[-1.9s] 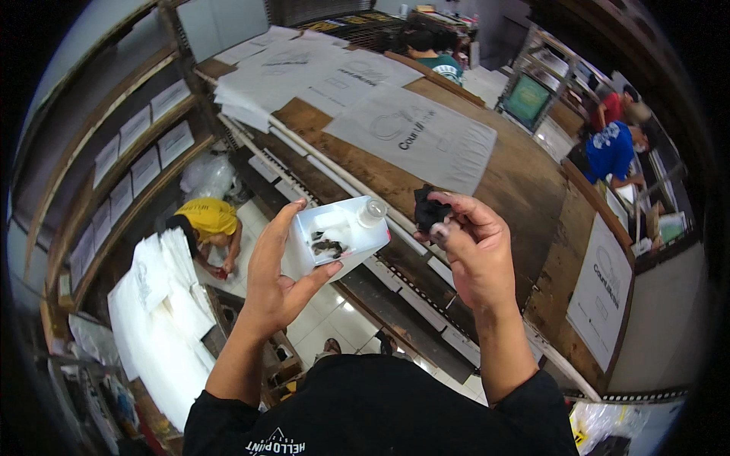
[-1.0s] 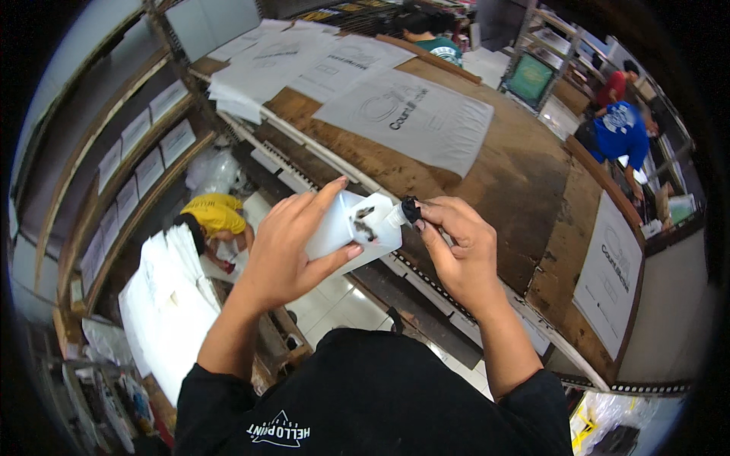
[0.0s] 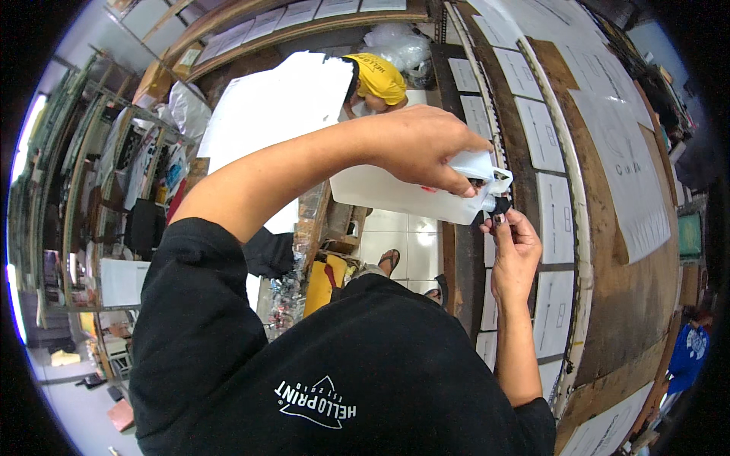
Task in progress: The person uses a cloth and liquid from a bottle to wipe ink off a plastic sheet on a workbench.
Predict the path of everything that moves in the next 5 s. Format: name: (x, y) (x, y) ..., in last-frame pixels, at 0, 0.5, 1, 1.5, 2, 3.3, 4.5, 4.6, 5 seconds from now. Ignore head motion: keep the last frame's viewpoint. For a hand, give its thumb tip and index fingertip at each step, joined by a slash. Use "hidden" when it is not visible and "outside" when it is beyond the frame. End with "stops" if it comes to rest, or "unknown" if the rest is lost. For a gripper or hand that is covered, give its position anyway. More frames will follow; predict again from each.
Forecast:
white plastic bottle: (416, 188) (357, 157) (296, 165) (314, 155) (327, 165) stops
small black cloth: (495, 211) (388, 144) (438, 168) (556, 284) (617, 404) (618, 264) (657, 238) (660, 236) (603, 253)
left hand: (468, 193)/(480, 147) (363, 179)/(345, 146) (306, 178)/(284, 176) (339, 168)/(305, 148) (618, 259)/(638, 261) (571, 333)/(596, 280) (559, 321)/(596, 284) stops
right hand: (499, 216)/(495, 210) (403, 152)/(398, 141) (442, 176)/(441, 170) (566, 291)/(562, 282) (613, 415)/(620, 402) (620, 283)/(626, 266) (661, 244)/(657, 235) (660, 246)/(656, 236) (601, 281)/(607, 254)

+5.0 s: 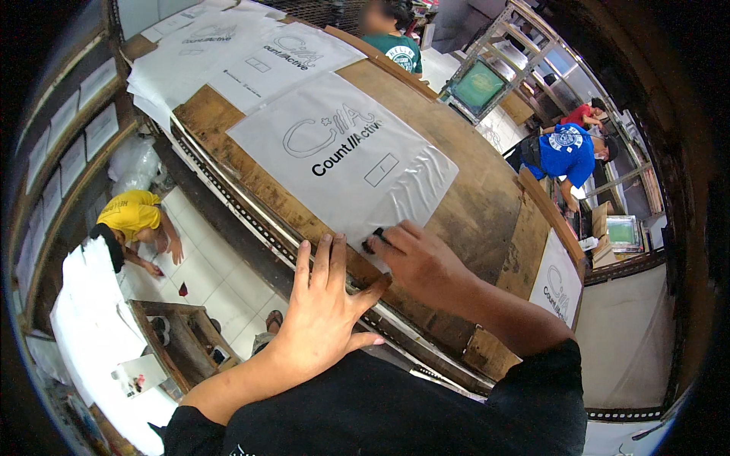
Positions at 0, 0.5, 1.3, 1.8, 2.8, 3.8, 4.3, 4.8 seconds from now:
small black cloth: (373, 242) (436, 152) (430, 175) (442, 179) (414, 222) (387, 262) (360, 236) (396, 195)
left hand: (381, 337)/(386, 279) (381, 336)/(387, 277) (374, 337)/(387, 278) (373, 339)/(386, 280) (369, 340)/(376, 283) (361, 338)/(344, 275) (361, 334)/(340, 271) (363, 332)/(340, 265)
right hand: (395, 264)/(378, 240) (443, 160)/(435, 155) (439, 187)/(429, 178) (450, 194)/(442, 185) (429, 244)/(417, 225) (407, 282)/(392, 261) (377, 261)/(360, 242) (408, 209)/(398, 197)

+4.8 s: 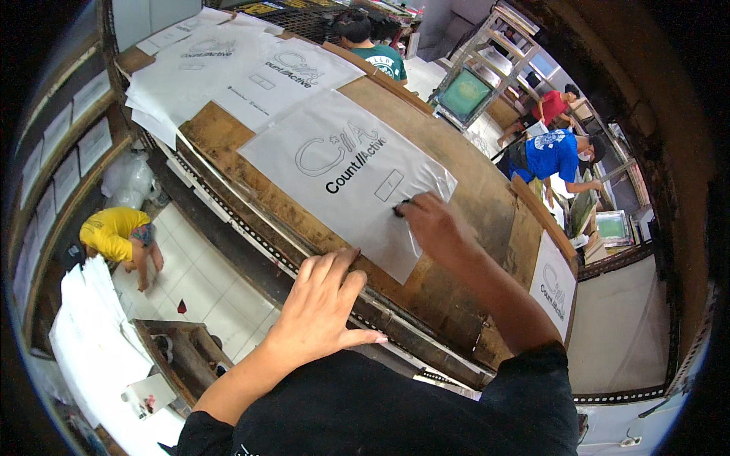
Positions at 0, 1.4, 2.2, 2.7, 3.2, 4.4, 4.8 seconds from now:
small black cloth: (401, 209) (407, 226) (471, 198) (529, 312) (540, 324) (441, 292) (400, 280)
printed translucent plastic sheet: (352, 169) (352, 169) (352, 169) (361, 165) (331, 150) (203, 56) (203, 56)
left hand: (382, 337)/(358, 277) (377, 334)/(357, 277) (358, 271)/(323, 206) (306, 183)/(270, 154) (262, 134)/(245, 97) (260, 73)/(274, 57) (286, 128)/(306, 110)
right hand: (414, 221)/(404, 210) (426, 235)/(416, 221) (480, 203)/(474, 192) (531, 317)/(532, 309) (542, 328)/(543, 321) (444, 304)/(454, 294) (406, 302)/(414, 282)

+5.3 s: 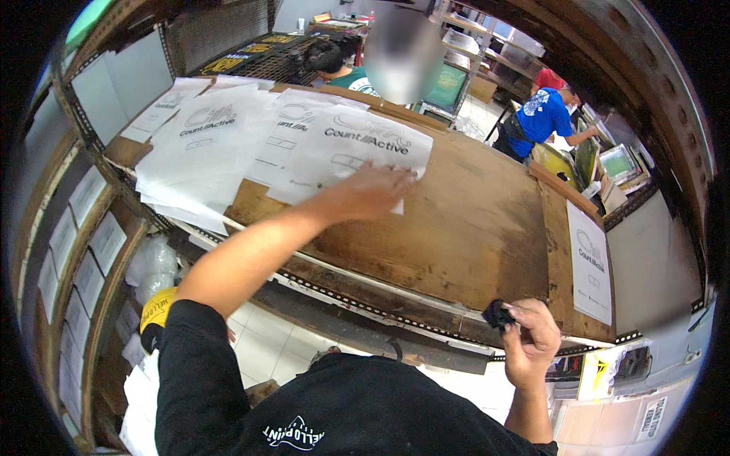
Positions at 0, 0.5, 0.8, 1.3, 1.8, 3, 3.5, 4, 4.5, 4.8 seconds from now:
white plastic bottle: outside outside outside outside outside outside outside (282, 434) (431, 382) (455, 376)
small black cloth: (497, 315) (562, 347) (575, 350) (573, 334) (579, 317) (486, 344) (401, 380) (384, 352) (463, 338) (473, 344)
printed translucent plastic sheet: (365, 148) (450, 194) (454, 201) (460, 197) (432, 201) (413, 205) stops
left hand: (398, 192)/(409, 177) (499, 254)/(490, 229) (447, 190)/(447, 174) (448, 232)/(436, 205) (425, 249)/(418, 221) (380, 396)/(366, 397) outside (299, 442)/(256, 444) (420, 399)/(394, 363) (435, 394)/(424, 352)
right hand: (506, 326)/(509, 313) (563, 355)/(567, 347) (578, 357)/(582, 349) (576, 340)/(580, 332) (582, 325)/(583, 316) (497, 351)/(492, 336) (414, 386)/(405, 371) (400, 353)/(388, 347) (470, 344)/(465, 333) (479, 349)/(476, 338)

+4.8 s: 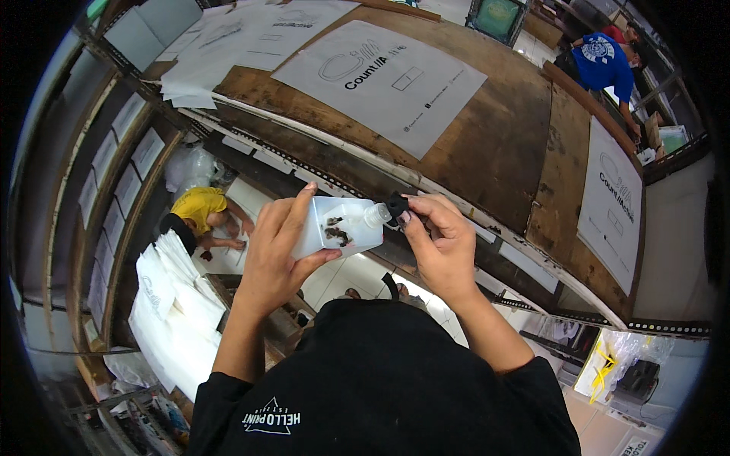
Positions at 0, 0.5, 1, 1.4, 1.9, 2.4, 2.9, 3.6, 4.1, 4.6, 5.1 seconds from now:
white plastic bottle: (340, 226) (310, 252) (277, 279) (280, 276) (264, 294) (238, 314) (223, 340) (213, 335) stops
small black cloth: (396, 209) (366, 230) (350, 239) (332, 234) (273, 264) (309, 260) (352, 265) (535, 214) (480, 138) (408, 134) (449, 98)
left hand: (336, 258)/(310, 184) (331, 261)/(309, 206) (314, 259)/(293, 218) (304, 270)/(275, 234) (278, 304)/(243, 287) (246, 322)/(225, 325) (224, 339)/(217, 352) (429, 208)/(408, 143) (425, 215)/(412, 145) (420, 218)/(413, 154) (417, 225)/(414, 153)
right hand: (404, 219)/(402, 203) (377, 240)/(371, 228) (357, 243)/(352, 235) (345, 238)/(339, 231) (288, 261)/(273, 258) (311, 256)/(309, 259) (359, 264)/(354, 259) (550, 223)/(542, 203) (497, 149)/(490, 133) (426, 154)/(413, 135) (462, 110)/(449, 98)

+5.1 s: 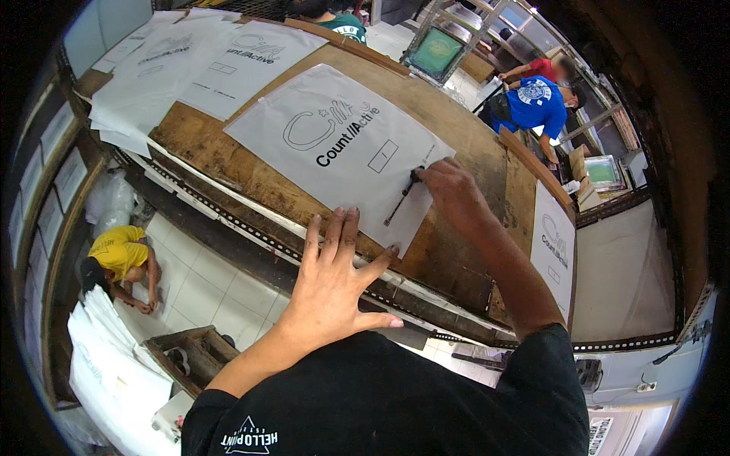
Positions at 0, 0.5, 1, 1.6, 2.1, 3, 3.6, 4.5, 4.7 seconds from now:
small black cloth: (417, 174) (443, 139) (423, 179) (400, 222) (405, 213) (377, 228) (413, 171) (443, 161) (446, 176)
left hand: (401, 322)/(394, 249) (399, 321)/(393, 248) (395, 324)/(391, 253) (399, 318)/(390, 251) (396, 317)/(389, 251) (389, 314)/(382, 256) stops
right hand: (429, 187)/(418, 174) (450, 138)/(445, 133) (436, 186)/(423, 179) (412, 222)/(404, 211) (415, 216)/(410, 207) (395, 250)/(381, 230) (426, 180)/(416, 174) (455, 166)/(444, 157) (457, 188)/(446, 174)

